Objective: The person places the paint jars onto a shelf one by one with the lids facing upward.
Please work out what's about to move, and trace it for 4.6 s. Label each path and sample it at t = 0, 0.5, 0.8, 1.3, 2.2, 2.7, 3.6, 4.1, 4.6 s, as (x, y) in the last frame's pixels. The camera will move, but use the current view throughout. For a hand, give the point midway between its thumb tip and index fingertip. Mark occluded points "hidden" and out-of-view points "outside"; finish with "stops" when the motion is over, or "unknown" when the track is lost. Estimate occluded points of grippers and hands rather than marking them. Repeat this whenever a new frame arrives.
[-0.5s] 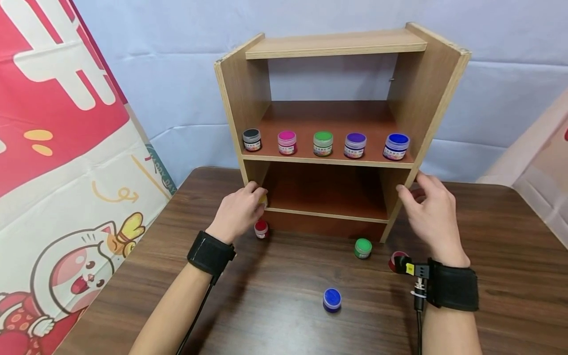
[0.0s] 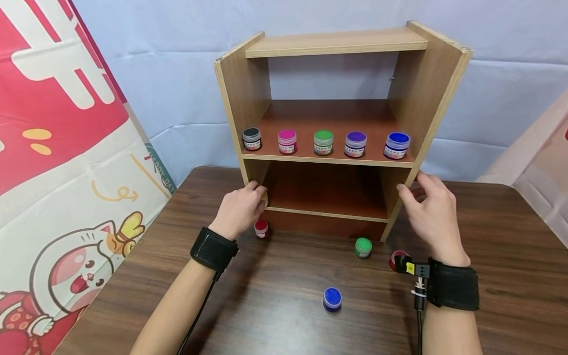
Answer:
green paint jar: (363, 248) (363, 248) (363, 248) (363, 248) (365, 249) (364, 254) (363, 255) (352, 249) (331, 234)
left hand: (271, 197) (272, 195) (273, 195) (294, 193) (372, 249) (375, 259) (373, 259) (363, 252) (342, 237)

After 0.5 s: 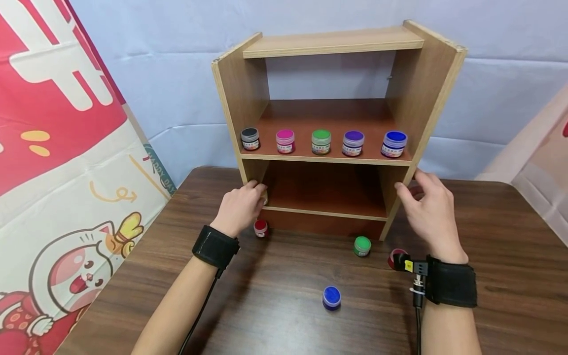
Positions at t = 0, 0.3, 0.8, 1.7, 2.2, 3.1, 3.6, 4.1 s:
green paint jar: (362, 246) (362, 246) (362, 246) (364, 248) (363, 252) (362, 254) (351, 248) (330, 233)
left hand: (271, 195) (272, 195) (293, 192) (371, 248) (374, 257) (372, 257) (361, 251) (341, 236)

